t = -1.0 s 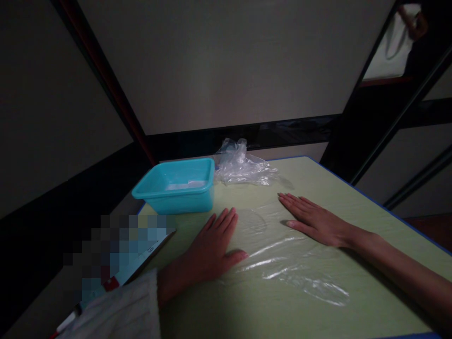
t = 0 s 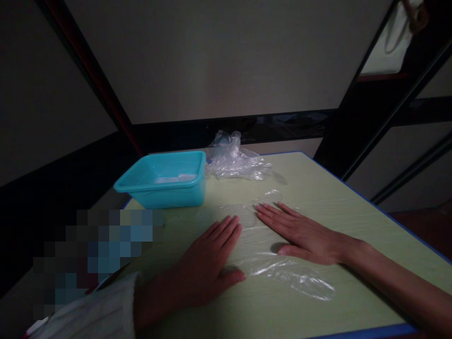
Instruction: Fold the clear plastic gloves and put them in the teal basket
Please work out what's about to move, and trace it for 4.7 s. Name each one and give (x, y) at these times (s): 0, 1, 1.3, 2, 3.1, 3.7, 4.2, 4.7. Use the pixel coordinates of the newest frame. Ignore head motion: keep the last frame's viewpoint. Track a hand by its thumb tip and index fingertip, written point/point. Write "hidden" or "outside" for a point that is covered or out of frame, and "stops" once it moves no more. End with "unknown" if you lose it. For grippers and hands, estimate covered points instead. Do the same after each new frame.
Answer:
left hand: (245, 277)/(244, 229) (254, 300)/(261, 251) (255, 297)/(261, 255) (250, 295)/(259, 264) (258, 332)/(271, 278) stops
right hand: (276, 256)/(256, 213) (340, 291)/(335, 305) (343, 287)/(335, 307) (301, 249)/(302, 253) (274, 227)/(270, 214) (275, 247)/(263, 213) (277, 261)/(254, 218) (274, 260)/(253, 218)

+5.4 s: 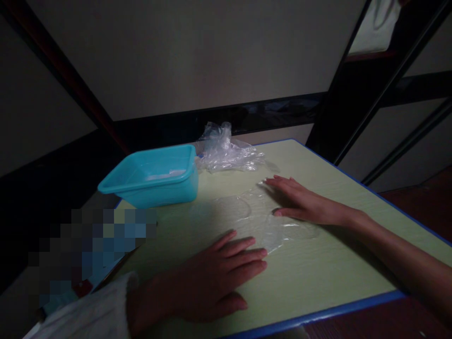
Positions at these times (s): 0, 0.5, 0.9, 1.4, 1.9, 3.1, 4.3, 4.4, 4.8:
clear plastic glove: (246, 223) (246, 224) (248, 227) (259, 237) (254, 239) (254, 249) (247, 238) stops
left hand: (254, 318)/(270, 268) (244, 296)/(258, 255) (236, 285)/(250, 262) (255, 316)/(272, 296) (248, 314)/(261, 293) (225, 285)/(244, 267) (224, 260)/(216, 201) (221, 263)/(215, 202) (226, 270)/(217, 200)
right hand: (274, 215)/(263, 184) (278, 196)/(261, 184) (273, 198)/(259, 191) (270, 199)/(256, 191) (260, 198)/(247, 191) (248, 189)/(233, 179) (266, 240)/(246, 186) stops

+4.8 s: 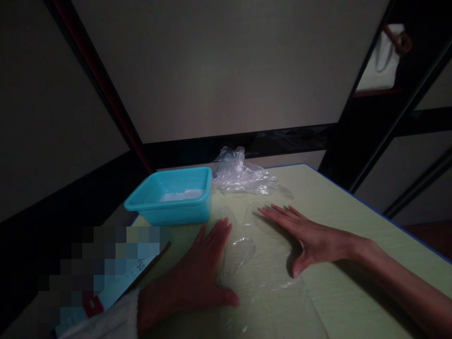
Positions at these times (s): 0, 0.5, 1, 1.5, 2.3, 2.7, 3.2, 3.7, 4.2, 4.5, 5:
clear plastic glove: (262, 272) (260, 274) (256, 266) (258, 268) (263, 267) (265, 272) (265, 270) (261, 252) (261, 252) (261, 254) (262, 256)
left hand: (238, 308)/(232, 225) (244, 310)/(243, 242) (242, 286)/(245, 236) (238, 298)/(247, 255) (241, 296)/(266, 277) (259, 338)/(302, 324) (240, 263)/(267, 274) (228, 229)/(241, 235) (234, 272)/(221, 223) (238, 278)/(224, 224) (246, 273)/(238, 237)
right hand: (286, 275)/(261, 211) (273, 289)/(245, 243) (287, 335)/(291, 331) unknown

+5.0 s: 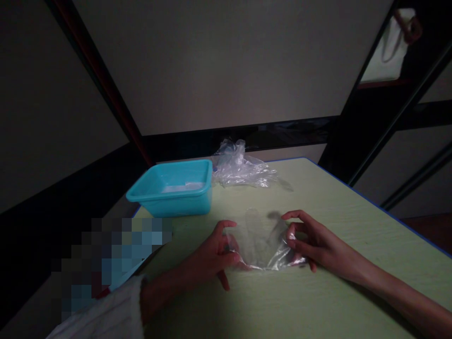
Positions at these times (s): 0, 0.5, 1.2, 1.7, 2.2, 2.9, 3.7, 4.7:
clear plastic glove: (262, 243) (261, 243) (262, 242) (260, 241) (258, 241) (261, 241) (261, 232) (281, 285)
left hand: (246, 258)/(238, 226) (239, 253)/(230, 224) (230, 240)/(231, 226) (235, 257)/(244, 231) (256, 307)/(261, 251) (242, 281)/(253, 258) (241, 268)/(251, 254) (237, 257)/(228, 271)
right hand: (284, 239)/(283, 220) (284, 240)/(285, 219) (289, 234)/(279, 229) (288, 249)/(268, 233) (285, 305)/(260, 241) (301, 270)/(293, 269) (307, 249)/(296, 253) (328, 220)/(325, 232)

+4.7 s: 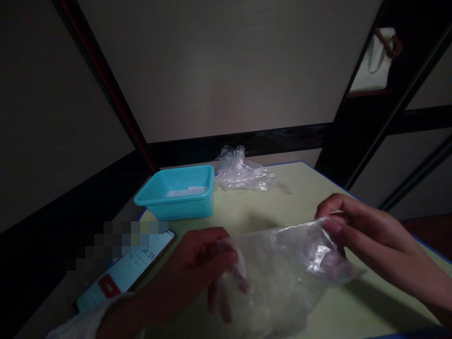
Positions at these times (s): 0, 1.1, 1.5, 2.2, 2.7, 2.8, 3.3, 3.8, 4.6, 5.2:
clear plastic glove: (279, 276) (251, 258) (252, 257) (255, 252) (257, 249) (254, 249) (252, 246) (247, 248) stops
left hand: (240, 253)/(232, 266) (217, 225)/(218, 217) (219, 227)/(223, 221) (222, 237)/(229, 217) (219, 235)/(225, 216) (218, 234)/(225, 215) (219, 233)/(225, 214) (206, 227)/(212, 211) (210, 235)/(217, 214) (213, 231)/(221, 214)
right hand: (318, 218)/(316, 229) (271, 221)/(270, 209) (282, 244)/(278, 231) (269, 225)/(257, 218) (271, 221)/(259, 214) (271, 220)/(259, 213) (270, 218)/(259, 211) (272, 217)/(260, 210) (272, 218)/(260, 212) (275, 219)/(263, 213)

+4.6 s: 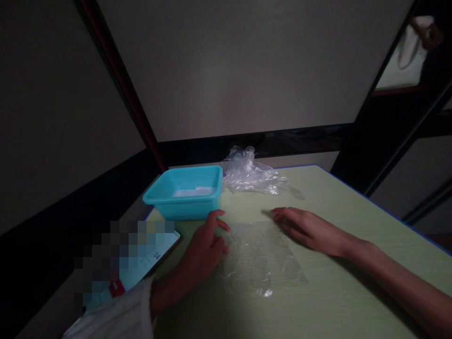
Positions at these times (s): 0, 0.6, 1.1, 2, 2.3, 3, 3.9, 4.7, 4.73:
clear plastic glove: (258, 256) (258, 257) (259, 256) (269, 255) (259, 250) stops
left hand: (217, 239)/(225, 217) (220, 235)/(230, 218) (223, 237)/(232, 220) (235, 254)/(253, 238) (224, 242)/(245, 227) (231, 247)/(250, 244) (251, 297)/(267, 258) (241, 255)/(253, 249) (241, 255)/(252, 249)
right hand: (284, 226)/(271, 218) (288, 227)/(274, 220) (277, 221)/(273, 217) (298, 224)/(293, 227) (308, 249)/(299, 253) (290, 278)/(256, 214) (292, 297)/(255, 224) (303, 286)/(312, 294) (302, 285)/(311, 293)

